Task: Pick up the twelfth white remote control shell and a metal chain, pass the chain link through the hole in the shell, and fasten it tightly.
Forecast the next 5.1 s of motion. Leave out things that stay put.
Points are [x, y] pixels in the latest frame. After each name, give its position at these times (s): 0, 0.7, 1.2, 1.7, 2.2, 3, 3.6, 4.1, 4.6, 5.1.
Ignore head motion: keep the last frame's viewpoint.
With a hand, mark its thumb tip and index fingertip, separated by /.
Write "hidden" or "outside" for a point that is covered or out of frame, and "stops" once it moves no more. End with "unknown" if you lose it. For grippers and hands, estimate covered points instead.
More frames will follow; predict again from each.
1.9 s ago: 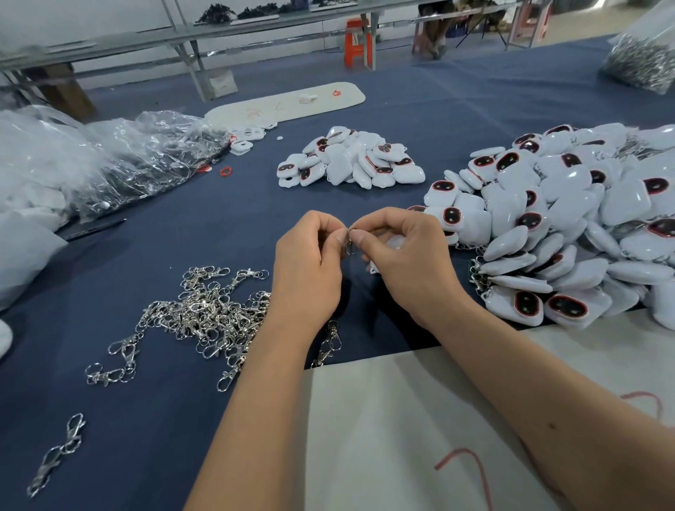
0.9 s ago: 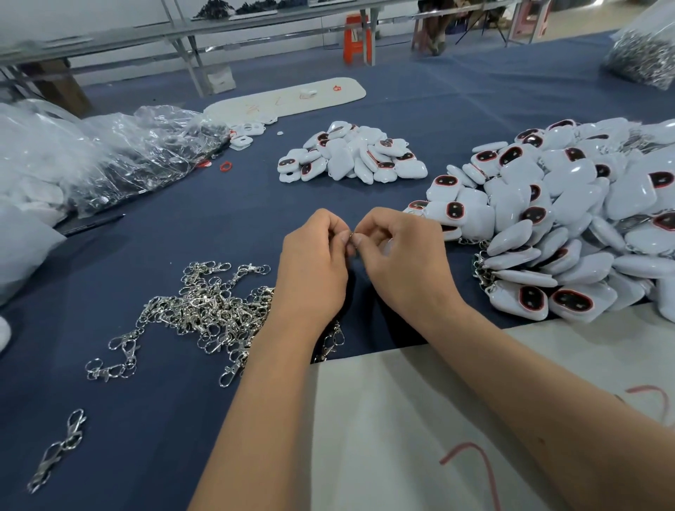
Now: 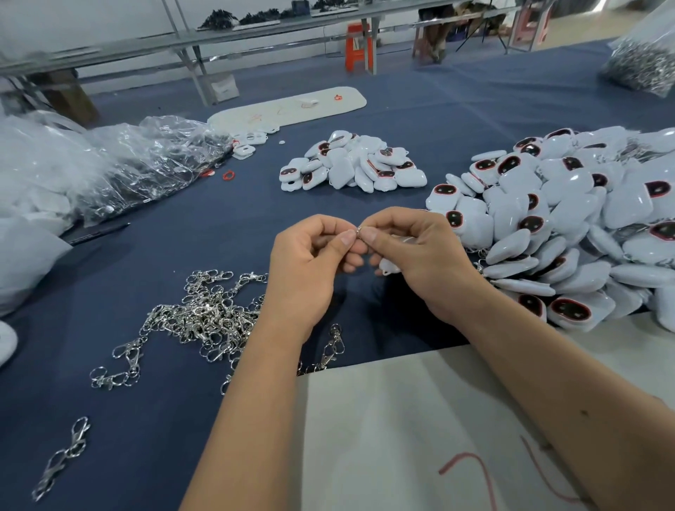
white remote shell with red-rimmed black face: [394, 256] [393, 260] [396, 244] [383, 225] [385, 229] [385, 230] [385, 231] [384, 231] [387, 225] [378, 223]
metal chain with clasp: [358, 232] [353, 241] [356, 249] [366, 255] [365, 258] [364, 256] [365, 256] [360, 257] [361, 241] [353, 245]
left hand: [346, 238]/[357, 240] [338, 238]/[348, 246] [337, 239]/[347, 246] [356, 246]/[361, 250] [351, 250]/[359, 253] [348, 250]/[357, 254] [346, 251]/[356, 257] [346, 242]/[354, 247] [357, 243]/[364, 235] [348, 246]/[353, 252]
right hand: [362, 232]/[359, 239] [360, 239]/[356, 249] [392, 201]/[383, 225] [378, 222]/[383, 205] [382, 228]/[374, 205] [383, 230]/[372, 212] [382, 232]/[375, 218] [379, 231]/[372, 222] [384, 224]/[374, 215] [369, 226]/[368, 210]

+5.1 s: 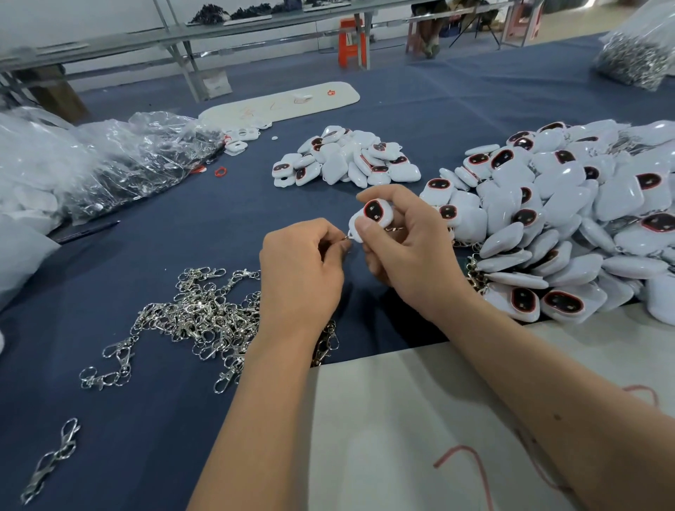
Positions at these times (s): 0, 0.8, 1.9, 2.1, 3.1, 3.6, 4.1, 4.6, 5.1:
metal chain with clasp: [347, 240] [345, 235] [341, 220] [337, 230] [332, 221] [327, 225] [344, 216] [337, 219] [334, 232]
left hand: [341, 241]/[347, 247] [339, 226]/[337, 220] [333, 225]/[344, 229] [340, 230]/[349, 241] [321, 227]/[334, 222] [299, 220]/[318, 220] [340, 222]/[346, 213] [332, 222]/[335, 214] [340, 233]/[351, 230]
right hand: [363, 221]/[361, 205] [363, 200]/[372, 214] [355, 215]/[366, 211] [362, 210]/[369, 208] [364, 216]/[363, 190] [360, 225]/[357, 200] [366, 217]/[366, 203] [360, 214]/[360, 210] [367, 203]/[366, 210]

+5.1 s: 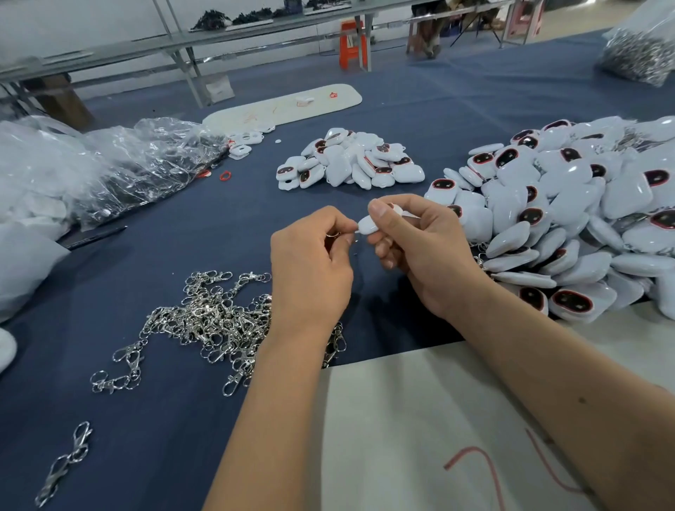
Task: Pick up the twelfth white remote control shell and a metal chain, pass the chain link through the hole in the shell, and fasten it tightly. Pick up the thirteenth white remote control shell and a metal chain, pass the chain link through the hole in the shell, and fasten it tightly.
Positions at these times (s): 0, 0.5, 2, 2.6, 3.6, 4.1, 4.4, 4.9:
white remote shell with red-rimmed black face: [380, 219] [353, 242] [381, 240] [428, 233] [428, 233] hidden hidden hidden
metal chain with clasp: [340, 234] [334, 221] [362, 230] hidden hidden hidden hidden hidden
white remote shell: hidden hidden hidden hidden [350, 201] [372, 249] hidden hidden
metal chain with clasp: hidden hidden hidden hidden [314, 259] [336, 257] [349, 254] [352, 238]
left hand: [345, 235]/[357, 232] [324, 226]/[330, 218] [345, 228]/[356, 222] [294, 247]/[301, 248] [308, 257]/[315, 249] [339, 230]/[330, 232] [350, 224]/[340, 228] [344, 226]/[340, 224]
right hand: [372, 205]/[371, 211] [360, 224]/[362, 209] [381, 208]/[374, 218] [348, 242]/[339, 208] [346, 204]/[354, 186] [375, 247]/[353, 227] [354, 238]/[349, 243] [358, 237]/[348, 251]

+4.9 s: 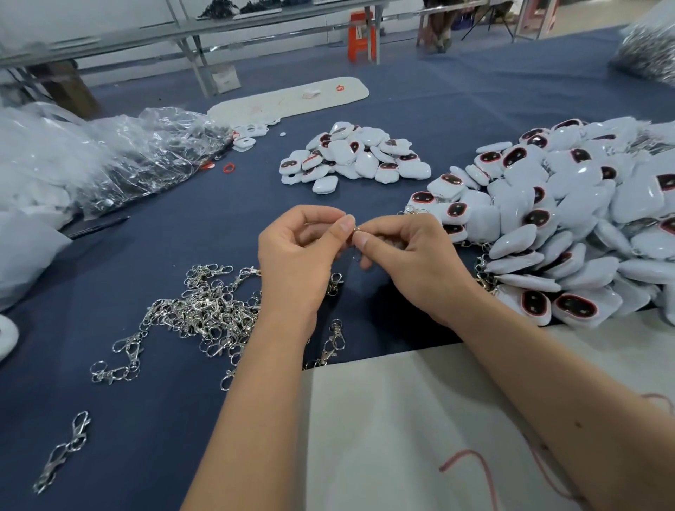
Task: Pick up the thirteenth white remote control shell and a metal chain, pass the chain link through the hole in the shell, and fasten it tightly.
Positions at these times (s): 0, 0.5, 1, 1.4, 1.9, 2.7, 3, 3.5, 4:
metal chain with clasp: [354, 236] [378, 250] [362, 238] [354, 239] [354, 234] [357, 240] stops
left hand: [346, 223]/[342, 221] [360, 229]/[365, 233] [351, 232]/[357, 239] [345, 234]/[355, 240] [347, 236]/[358, 239] [345, 236]/[357, 245] [348, 237]/[358, 247] [348, 240]/[359, 245] [346, 243]/[355, 249]
right hand: [360, 234]/[350, 249] [372, 228]/[371, 258] [369, 225]/[368, 220] [356, 244]/[354, 232] [360, 241]/[353, 234] [360, 246]/[356, 245] [363, 246]/[361, 244] [363, 245]/[362, 238] [362, 247]/[356, 234]

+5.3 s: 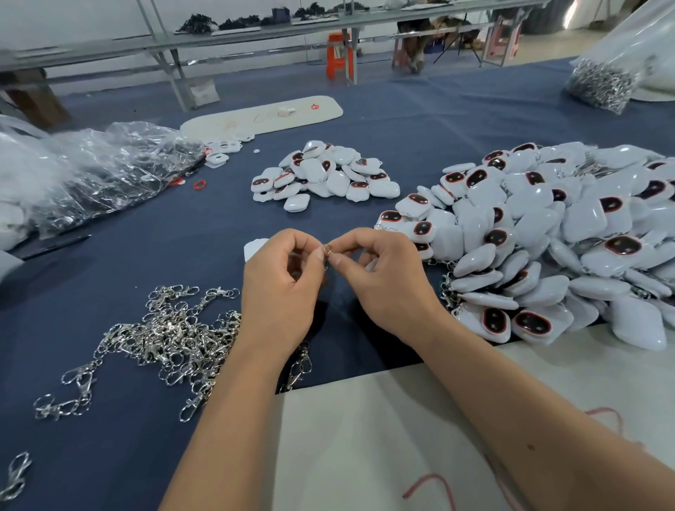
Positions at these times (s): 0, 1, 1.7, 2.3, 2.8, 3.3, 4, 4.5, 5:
white remote shell: [372, 263] hidden [348, 244] [353, 250] [354, 251] [357, 247] [357, 244] [356, 246] [354, 233]
metal chain with clasp: [326, 254] [325, 255] [336, 273] [338, 275] [337, 277] [337, 270] [340, 266] [332, 271] [331, 251]
left hand: [317, 250]/[323, 257] [313, 246]/[319, 254] [328, 278]/[332, 278] [325, 283]/[332, 284] [324, 282]/[332, 282] [327, 265]/[330, 273] [332, 261]/[334, 258] [319, 266]/[326, 268] [325, 247]/[322, 243]
right hand: [336, 255]/[329, 255] [328, 250]/[330, 253] [339, 241]/[344, 224] [353, 248]/[340, 238] [354, 250]/[341, 243] [357, 249]/[342, 240] [360, 245]/[346, 236] [348, 243]/[348, 242] [352, 227]/[342, 222]

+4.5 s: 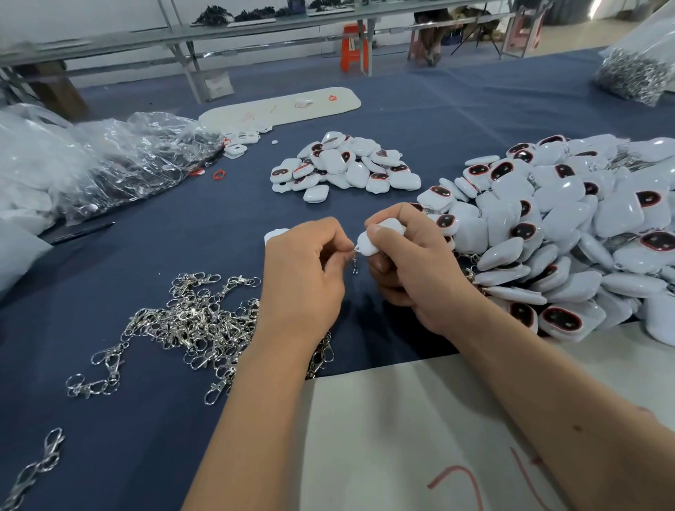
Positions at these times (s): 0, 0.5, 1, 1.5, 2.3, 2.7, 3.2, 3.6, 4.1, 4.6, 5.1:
white remote shell: [380, 237] [378, 223] [375, 231] [375, 224] [372, 226] [371, 226] [372, 232] [372, 234] [371, 225] stops
metal chain with clasp: [354, 261] [354, 241] [348, 242] [353, 244] [344, 231] [343, 230] [336, 247] [346, 253] [327, 233] [331, 237] [339, 236]
left hand: [341, 256]/[349, 259] [348, 237]/[345, 233] [341, 245]/[347, 245] [343, 237]/[346, 230] [338, 237]/[337, 229] [338, 239]/[341, 231] [341, 246]/[351, 244] [337, 251]/[354, 250] [334, 242]/[328, 226] [341, 240]/[336, 229] [341, 240]/[339, 229]
right hand: [371, 234]/[371, 233] [376, 218]/[366, 213] [367, 221]/[363, 223] [372, 218]/[360, 212] [370, 221]/[360, 213] [369, 221]/[357, 213] [367, 221]/[361, 224] [359, 227]/[360, 227] [371, 218]/[359, 212] [372, 214]/[359, 214] [362, 232]/[366, 210]

